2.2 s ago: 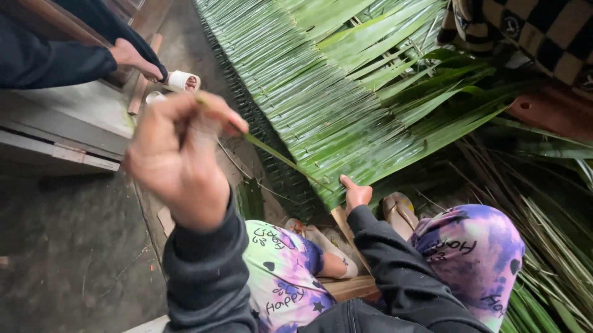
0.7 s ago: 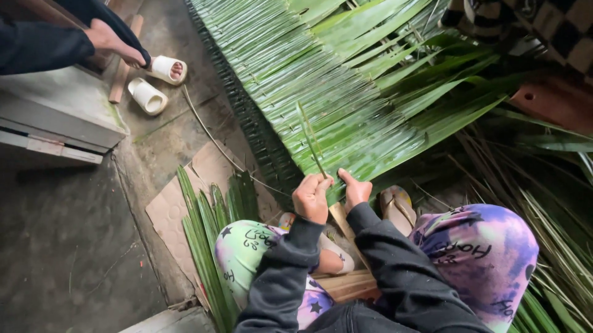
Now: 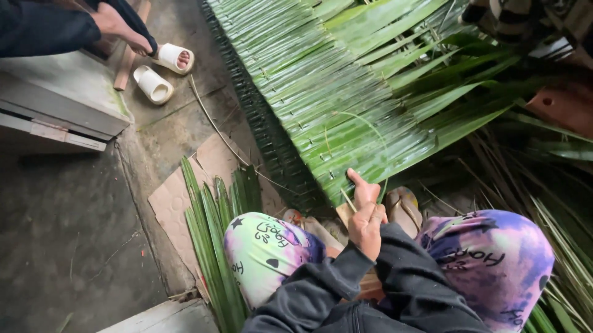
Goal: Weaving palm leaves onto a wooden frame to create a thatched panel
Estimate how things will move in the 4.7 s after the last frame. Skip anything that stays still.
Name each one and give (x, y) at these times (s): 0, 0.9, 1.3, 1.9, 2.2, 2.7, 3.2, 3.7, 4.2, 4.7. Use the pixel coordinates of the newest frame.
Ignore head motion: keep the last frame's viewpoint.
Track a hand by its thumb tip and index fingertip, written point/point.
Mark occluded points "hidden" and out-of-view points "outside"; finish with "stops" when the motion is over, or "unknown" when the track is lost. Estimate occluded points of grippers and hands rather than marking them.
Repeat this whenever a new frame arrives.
thin green stitching strip: (378, 134) (379, 149) (359, 154) (311, 177) (311, 177) hidden hidden hidden hidden hidden
broad green palm leaf: hidden hidden hidden hidden hidden (216, 276) (222, 283) (224, 271) (225, 281) (214, 297)
left hand: (385, 203)/(383, 224) (386, 215)/(379, 233) (375, 220)/(372, 234) (326, 240)/(315, 222) (226, 272)/(217, 264) (228, 303)/(224, 300) (247, 297)/(245, 296) (240, 283)/(224, 282) (223, 292)/(218, 292) (214, 297)/(206, 300)
right hand: (345, 173)/(356, 173) (348, 169)/(358, 175) (359, 159)/(365, 173) (359, 171)/(362, 183) (357, 219)/(353, 219) (363, 216)/(376, 216) outside/(263, 326) (259, 318)/(242, 317) (251, 316)/(235, 316) (251, 320)/(232, 317)

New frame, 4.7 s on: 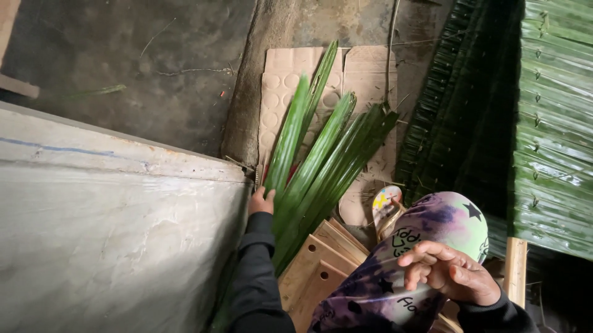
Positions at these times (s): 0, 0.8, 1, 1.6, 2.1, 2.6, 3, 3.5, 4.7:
broad green palm leaf: (272, 190) (428, 253) (430, 267) (436, 265) (438, 262) (434, 261) (432, 259) (433, 254) (439, 247)
narrow green palm leaf: (275, 164) (275, 164) (275, 164) (275, 164) (275, 164) (271, 165) (268, 164) (268, 166) (266, 147)
left hand: (274, 190)/(263, 186) (337, 224)/(347, 228) (303, 192)/(301, 185) (307, 193)/(308, 195) (305, 194)/(307, 184) (268, 179)/(265, 173) (263, 172)/(261, 162) (263, 166)/(260, 161) (269, 168)/(265, 163)
right hand: (454, 270)/(418, 249) (437, 259)/(433, 246) (443, 276)/(433, 254) (440, 277)/(428, 255) (440, 274)/(427, 256) (439, 272)/(429, 256) (439, 269)/(427, 252) (439, 265)/(428, 247) (446, 262)/(437, 246)

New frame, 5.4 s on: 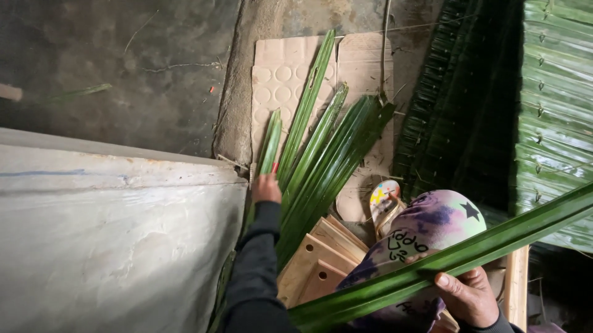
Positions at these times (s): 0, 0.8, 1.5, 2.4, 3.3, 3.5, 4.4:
broad green palm leaf: (434, 267) (448, 271) (445, 263) (429, 262) (461, 265) (459, 268) (472, 277)
long palm leaf with a slit: (296, 130) (292, 145) (300, 172) (320, 184) (460, 268) (465, 267) (488, 277)
left hand: (272, 180)/(274, 175) (278, 172)/(276, 163) (312, 181)/(301, 176) (306, 200)/(302, 184) (410, 280)/(413, 263) (415, 277)/(415, 260) (436, 282)/(438, 259)
right hand: (440, 280)/(427, 263) (448, 287)/(438, 269) (443, 277)/(429, 258) (446, 266)/(438, 249) (446, 271)/(441, 256) (440, 273)/(437, 259) (455, 276)/(450, 269)

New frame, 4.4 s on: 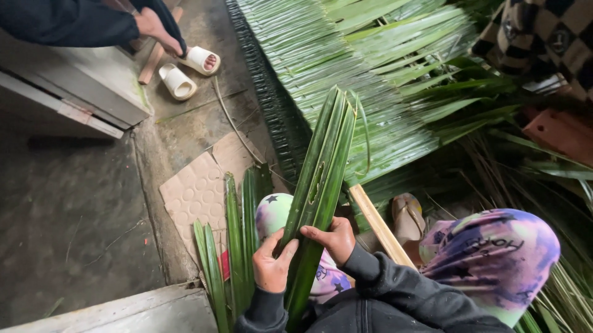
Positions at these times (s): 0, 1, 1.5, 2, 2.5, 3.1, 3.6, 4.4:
broad green palm leaf: (318, 225) (330, 204) (343, 197) stops
long palm leaf with a slit: (300, 220) (330, 195) (344, 188) stops
left hand: (295, 245)/(288, 229) (357, 192)/(353, 185) (350, 187)/(347, 179) (345, 190)/(340, 183) (342, 185)/(338, 181) (336, 186)/(332, 183) stops
right hand: (307, 232)/(307, 229) (371, 203)/(370, 207) (379, 179)/(385, 183) (372, 177)/(379, 181) (371, 173)/(381, 178) (370, 169)/(378, 175) (361, 177)/(371, 182) (363, 171)/(371, 177)

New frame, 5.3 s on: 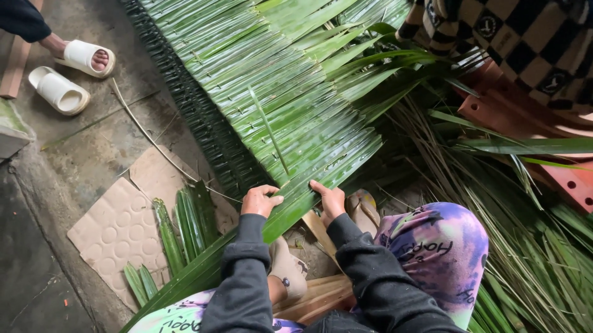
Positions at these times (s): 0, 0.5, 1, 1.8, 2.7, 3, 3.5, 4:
broad green palm leaf: (295, 207) (297, 206) (300, 202) (313, 191) (317, 183) (323, 179) (326, 175) (325, 183)
long palm leaf with a slit: (294, 197) (294, 196) (298, 193) (311, 183) (314, 176) (319, 170) (323, 168) (323, 176)
left hand: (281, 200)/(278, 193) (286, 197)/(269, 194) (291, 198)/(269, 201) (298, 187)/(287, 193) (302, 173)/(296, 175) (299, 177)/(294, 178) (296, 179)/(290, 180) (282, 179)/(289, 181)
right hand: (311, 181)/(319, 183) (314, 181)/(323, 183) (314, 179)/(324, 182) (318, 179)/(329, 183) (310, 170)/(318, 183) (344, 147)/(356, 151) (336, 145)/(347, 152) (348, 152)/(361, 165)

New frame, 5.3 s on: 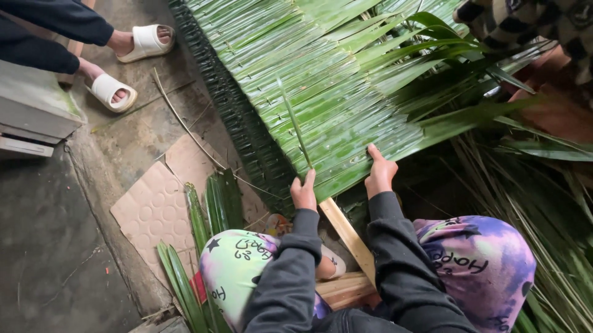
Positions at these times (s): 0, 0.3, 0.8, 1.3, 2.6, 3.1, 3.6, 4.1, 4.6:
thin green stitching strip: (288, 106) (288, 106) (288, 106) (288, 106) (286, 98) (265, 143) (295, 157) (306, 173) (321, 170)
left hand: (313, 170)/(309, 173) (318, 164)/(311, 166) (316, 164)/(310, 166) (317, 163)/(311, 165) (297, 103)/(296, 107) (302, 166)/(298, 163) (316, 166)/(312, 166) (320, 167)/(316, 168) (325, 168)/(316, 169)
right hand: (369, 138)/(382, 152) (368, 138)/(378, 149) (368, 137)/(379, 148) (334, 160)/(342, 172) (329, 159)/(340, 166) (327, 159)/(338, 165) (329, 160)/(339, 166) stops

